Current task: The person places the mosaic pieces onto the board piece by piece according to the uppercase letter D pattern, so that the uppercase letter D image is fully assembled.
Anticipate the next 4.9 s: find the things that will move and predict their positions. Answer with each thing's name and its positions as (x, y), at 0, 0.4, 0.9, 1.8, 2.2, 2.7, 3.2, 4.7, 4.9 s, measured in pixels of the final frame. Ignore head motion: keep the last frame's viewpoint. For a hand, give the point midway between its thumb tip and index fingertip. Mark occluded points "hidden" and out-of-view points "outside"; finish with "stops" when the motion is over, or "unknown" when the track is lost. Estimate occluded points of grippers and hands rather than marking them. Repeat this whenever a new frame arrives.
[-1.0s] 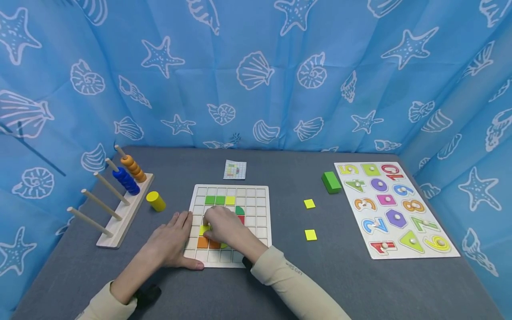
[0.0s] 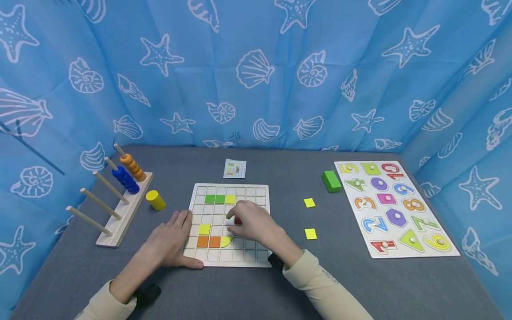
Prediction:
yellow square mosaic tile: (310, 234) (310, 234) (310, 234) (310, 234) (310, 233) (307, 234) (293, 228) (222, 221) (212, 221)
right hand: (232, 224) (253, 228) (285, 234) (311, 236) (311, 236) (308, 236) (295, 230) (223, 223) (216, 222)

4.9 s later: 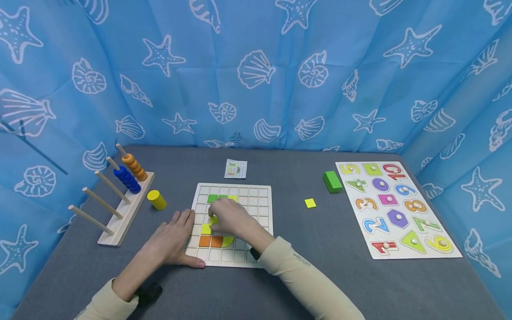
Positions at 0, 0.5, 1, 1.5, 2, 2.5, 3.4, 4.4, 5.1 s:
right hand: (217, 222) (211, 219) (217, 222) (217, 220) (214, 217) (223, 210) (271, 211) (314, 204) (312, 206)

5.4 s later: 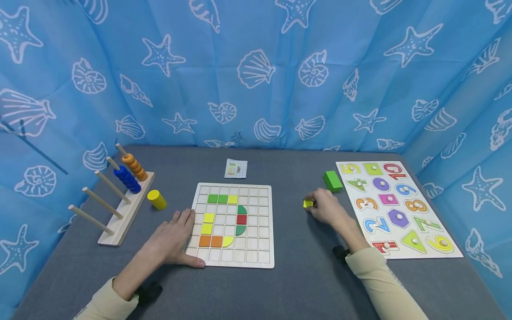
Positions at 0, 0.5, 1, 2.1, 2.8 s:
yellow square mosaic tile: (308, 204) (295, 201) (272, 197) (215, 201) (210, 207)
right hand: (310, 206) (297, 202) (273, 198) (218, 203) (213, 209)

